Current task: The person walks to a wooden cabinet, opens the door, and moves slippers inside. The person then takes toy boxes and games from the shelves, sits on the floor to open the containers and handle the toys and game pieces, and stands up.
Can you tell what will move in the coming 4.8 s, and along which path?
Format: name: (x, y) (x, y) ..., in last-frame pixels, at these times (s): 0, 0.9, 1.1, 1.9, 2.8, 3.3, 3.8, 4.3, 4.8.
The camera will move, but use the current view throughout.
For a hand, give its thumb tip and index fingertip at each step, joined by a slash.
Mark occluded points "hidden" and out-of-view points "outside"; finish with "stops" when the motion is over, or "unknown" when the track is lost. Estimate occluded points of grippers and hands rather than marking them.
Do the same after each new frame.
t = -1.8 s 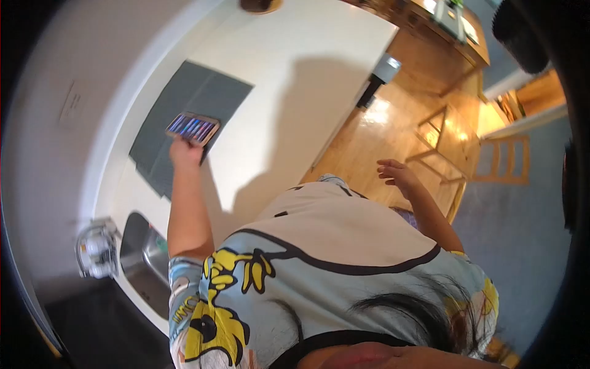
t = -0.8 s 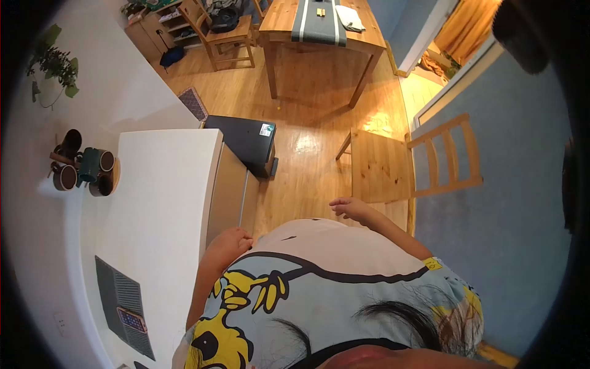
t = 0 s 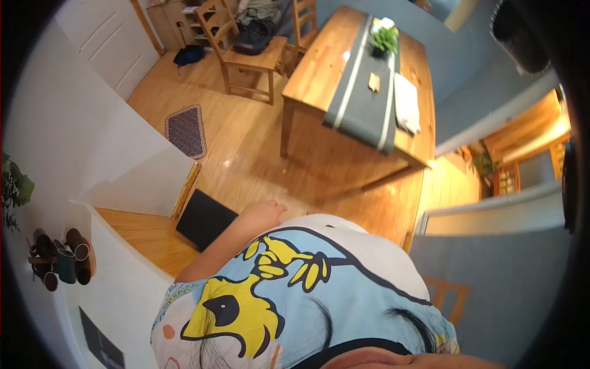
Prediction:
black and blue folding umbrella: (189, 55) (189, 55) (189, 55) (189, 55) (189, 55) (183, 53) (204, 51) (224, 54) (225, 54)
left hand: (279, 220)/(283, 209) (201, 128)/(200, 129) (189, 109)/(188, 111) (141, 72)/(142, 75) (135, 55)/(137, 57) (142, 56)/(146, 56) (151, 55)/(155, 53) (150, 58)/(152, 56) (179, 48)/(183, 42)
right hand: (379, 239)/(374, 240) (249, 75)/(251, 79) (236, 69)/(237, 73) (171, 53)/(172, 55) (147, 38)/(146, 40) (179, 30)/(182, 34) (209, 27)/(207, 31) (223, 44)/(227, 45) (210, 72)/(217, 76)

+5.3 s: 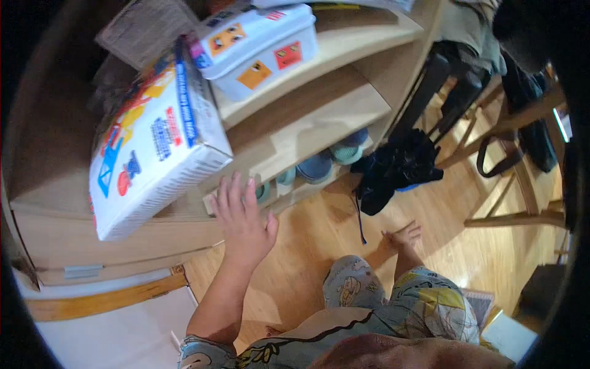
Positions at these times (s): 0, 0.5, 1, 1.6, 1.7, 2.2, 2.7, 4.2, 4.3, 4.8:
white balance game box with colorful chairs: (157, 143) (157, 143) (157, 143) (138, 148) (133, 132) (149, 235) (268, 234) (262, 127) stops
left wooden cabinet door: (111, 271) (111, 271) (111, 271) (111, 271) (111, 271) (111, 271) (111, 271) (130, 314) (126, 316) (126, 316)
right wooden cabinet door: (115, 246) (115, 246) (115, 246) (115, 246) (115, 246) (115, 246) (115, 246) (115, 246) (115, 246) (143, 241)
left hand: (269, 213)/(251, 178) (265, 202)/(248, 175) (268, 198)/(256, 179) (93, 193)/(114, 159) (105, 141)/(115, 128) (185, 345)/(139, 304) (242, 291)/(232, 259) (112, 340)/(109, 351) (123, 332)/(114, 345) (154, 258)/(142, 251)

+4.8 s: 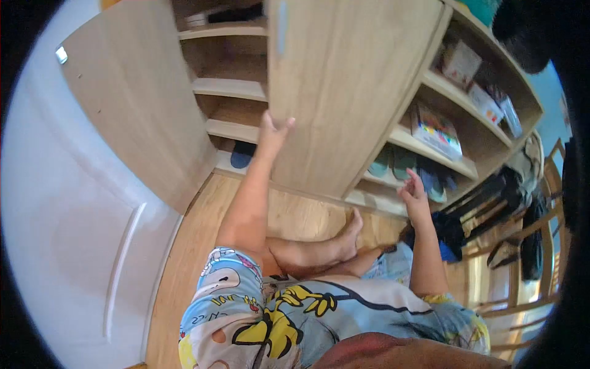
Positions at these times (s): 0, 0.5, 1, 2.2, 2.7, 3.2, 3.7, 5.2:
right wooden cabinet door: (341, 92) (370, 132) (377, 128) (360, 112) stops
pair of blue slippers: (436, 179) (436, 179) (436, 179) (425, 217) (373, 247) (269, 229) (212, 98) (239, 75)
left hand: (293, 114)/(274, 102) (304, 184)/(289, 173) (311, 194)/(290, 179) (346, 266)/(350, 255) (359, 286)/(373, 282) (278, 290)/(277, 262) (180, 94)/(178, 83) (251, 95)/(244, 85)
right hand: (399, 189)/(407, 169) (413, 204)/(419, 198) (451, 186)/(449, 189) (434, 248)/(425, 244) (417, 276)/(407, 269) (335, 268)/(321, 250) (239, 125)/(232, 125) (259, 163)/(270, 154)

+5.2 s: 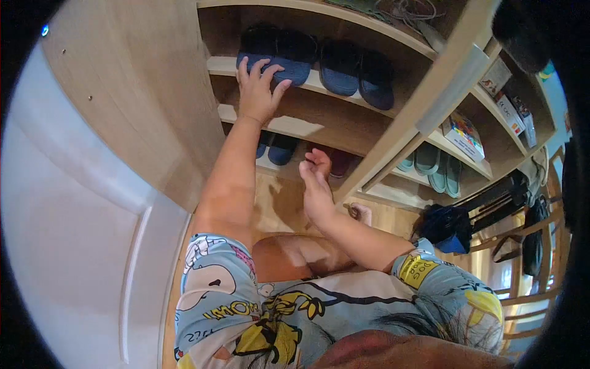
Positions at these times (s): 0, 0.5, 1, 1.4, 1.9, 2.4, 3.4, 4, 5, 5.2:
right wooden cabinet door: (429, 106) (429, 106) (429, 106) (429, 106) (384, 108) (413, 149) stops
pair of mint green slippers: (419, 158) (419, 158) (419, 158) (419, 158) (419, 158) (419, 158) (423, 202) (285, 267) (253, 108) (256, 105)
pair of mint green slippers: (445, 174) (445, 174) (445, 174) (445, 174) (445, 174) (434, 175) (438, 164) (430, 174) hidden hidden
left hand: (289, 79)/(280, 66) (275, 73)/(270, 60) (378, 103)/(371, 77) (374, 100)/(365, 81) (318, 157)/(323, 142) (416, 230)/(426, 214) (431, 184)/(419, 182) (299, 261)/(294, 242) (267, 82)/(258, 77) (264, 85)/(253, 80)
right hand: (303, 161)/(312, 149) (311, 200)/(316, 178) (311, 202)/(318, 179) (308, 200)/(317, 176) (410, 198)/(406, 192) (440, 150)/(449, 146) (441, 155)/(442, 149) (433, 159)/(433, 162) (437, 172)/(438, 169) (438, 175)/(438, 171)

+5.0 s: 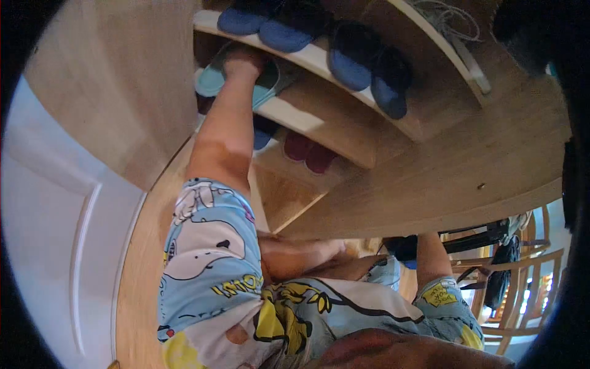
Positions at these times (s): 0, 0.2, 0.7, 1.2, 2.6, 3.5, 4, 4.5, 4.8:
right wooden cabinet door: (442, 180) (442, 180) (442, 180) (457, 139) (463, 187) (458, 202) (440, 181) (441, 178) (437, 174)
pair of mint green slippers: (238, 78) (242, 76) (255, 75) stops
pair of mint green slippers: hidden hidden (414, 212) (448, 269) (332, 102) (339, 107) (331, 114) stops
left hand: (263, 51)/(253, 43) (257, 55)/(246, 46) (299, 96)/(295, 69) (327, 252)/(317, 225) (330, 261)/(337, 241) (335, 279)/(335, 263) (343, 254)/(345, 246) (337, 253)/(336, 243) (335, 246)/(332, 237)
right hand: (421, 190)/(422, 187) (421, 194)/(422, 190) (425, 194)/(422, 186) (402, 256)/(392, 239) (343, 77)/(349, 73) (332, 93)/(346, 95) (262, 119)/(272, 111) (287, 116)/(287, 115) (293, 111)/(291, 111)

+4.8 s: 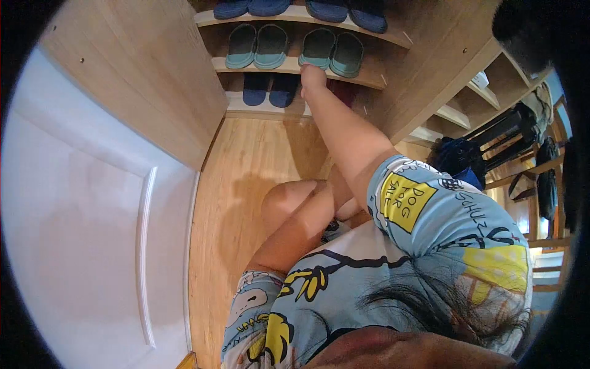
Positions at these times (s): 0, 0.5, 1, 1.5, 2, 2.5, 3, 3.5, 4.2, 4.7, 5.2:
white balance game box with colorful chairs: (479, 79) (479, 79) (479, 79) (479, 79) (479, 79) (479, 79) (479, 79) (474, 67) (446, 152) (430, 157) (411, 173)
left wooden cabinet door: (145, 76) (145, 76) (145, 76) (145, 26) outside outside (323, 27) stops
right wooden cabinet door: (438, 69) (416, 62) (367, 32) outside stops
left hand: (373, 158)/(369, 154) (357, 148)/(350, 147) (313, 92)/(300, 79) (141, 111)/(107, 131) (278, 69)/(248, 66) (302, 39)/(278, 29) (333, 48)/(296, 45) (406, 137)/(389, 119) (420, 170)/(414, 156) (408, 168)/(405, 138) (398, 184)/(394, 167)
right hand: (301, 64)/(299, 65) (222, 147)/(215, 137) (327, 128)/(319, 107) (347, 72)/(354, 53) (368, 124)/(362, 113) (410, 144)/(406, 136) (458, 118)/(457, 111) (484, 72)/(480, 75) (463, 163)/(466, 157) (439, 167)/(441, 155) (498, 100)/(501, 89)

